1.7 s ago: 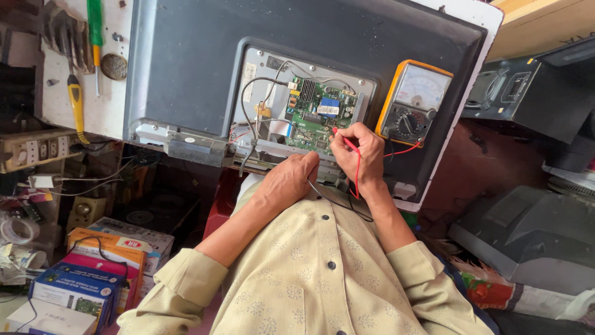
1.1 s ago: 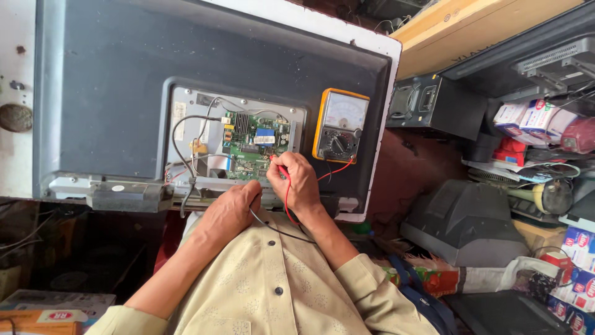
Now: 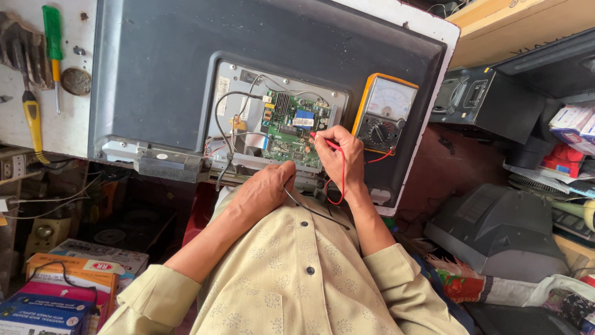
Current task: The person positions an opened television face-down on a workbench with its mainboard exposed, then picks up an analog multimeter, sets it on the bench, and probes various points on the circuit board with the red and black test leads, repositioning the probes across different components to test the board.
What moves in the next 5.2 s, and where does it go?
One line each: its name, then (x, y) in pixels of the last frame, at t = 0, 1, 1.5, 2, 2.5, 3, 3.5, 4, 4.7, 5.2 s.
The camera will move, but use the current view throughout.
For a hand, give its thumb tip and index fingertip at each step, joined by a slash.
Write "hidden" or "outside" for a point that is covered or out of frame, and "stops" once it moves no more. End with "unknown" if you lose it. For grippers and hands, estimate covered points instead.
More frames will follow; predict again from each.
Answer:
red multimeter probe with lead: (328, 142) (328, 142) (340, 153) (331, 159) (327, 159) (327, 161) (324, 160) (319, 154) (319, 153) (336, 156)
left hand: (286, 185)/(286, 181) (283, 187)/(284, 182) (285, 187)/(283, 183) (286, 186)/(283, 183) (294, 183)/(289, 180) (298, 184)/(288, 182) (297, 181)/(288, 180) stops
right hand: (317, 135)/(318, 136) (317, 136)/(316, 138) (336, 149)/(338, 145) (323, 155)/(328, 153) (318, 155)/(324, 152) (318, 156)/(323, 153) (317, 156)/(323, 151) (314, 147)/(317, 144) (312, 149)/(315, 145) (331, 153)/(333, 147)

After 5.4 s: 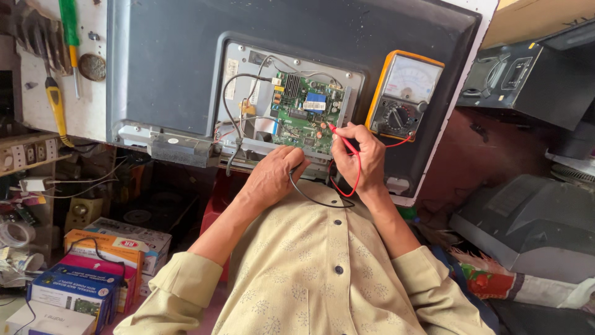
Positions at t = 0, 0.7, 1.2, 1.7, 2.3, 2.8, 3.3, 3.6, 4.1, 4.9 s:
red multimeter probe with lead: (344, 140) (330, 142) (337, 141) (326, 133) (324, 128) (324, 127) (321, 128) (323, 126) (322, 129) (321, 136)
black multimeter probe with lead: (291, 172) (293, 173) (295, 173) (295, 173) (295, 173) (295, 173) (295, 173) (296, 173) (292, 175) (287, 185)
right hand: (336, 135)/(340, 131) (322, 139)/(325, 134) (330, 134)/(332, 128) (320, 141)/(318, 125) (322, 142)/(315, 125) (321, 141)/(316, 131) (319, 144)/(315, 134) (322, 143)/(317, 133) (321, 149)/(316, 132) (320, 150)/(317, 137)

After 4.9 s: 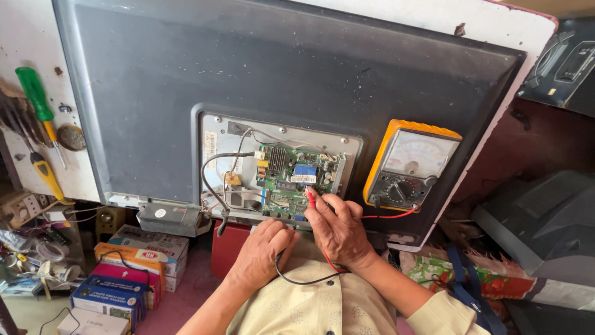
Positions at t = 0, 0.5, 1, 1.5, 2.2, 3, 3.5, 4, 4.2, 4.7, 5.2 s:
red multimeter probe with lead: (313, 203) (312, 202) (313, 199) (314, 195) (314, 196) (316, 195) (395, 201) (342, 225) (338, 223) (323, 218) (318, 218)
black multimeter probe with lead: (277, 257) (278, 258) (282, 251) (285, 244) stops
right hand: (313, 216)/(308, 208) (314, 216)/(308, 207) (314, 212)/(307, 206) (316, 210)/(308, 204) (318, 210)/(309, 205) (319, 210)/(309, 205) (389, 205)/(386, 201) (340, 228)/(343, 214) (330, 219)/(335, 212) (317, 212)/(318, 211) (313, 212)/(315, 212)

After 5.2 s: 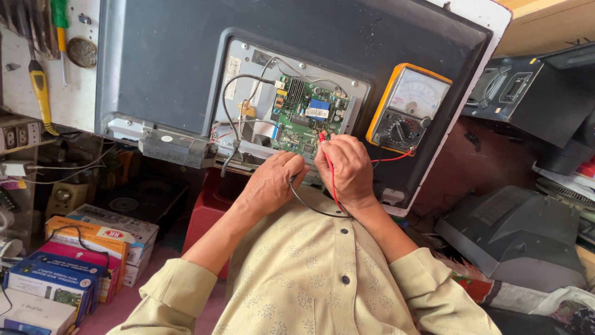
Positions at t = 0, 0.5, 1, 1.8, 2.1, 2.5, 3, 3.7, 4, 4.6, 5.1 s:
red multimeter probe with lead: (326, 152) (327, 150) (343, 147) (342, 141) (341, 140) (340, 140) (342, 140) (342, 141) (340, 146) (335, 151) (328, 150)
right hand: (321, 147)/(324, 143) (322, 148)/(326, 145) (336, 143)/(340, 138) (333, 138)/(336, 131) (333, 138)/(335, 131) (331, 138)/(334, 131) (333, 137)/(337, 133) (334, 136)/(338, 132) (333, 142)/(337, 137) (327, 145)/(330, 139) (321, 149)/(325, 146)

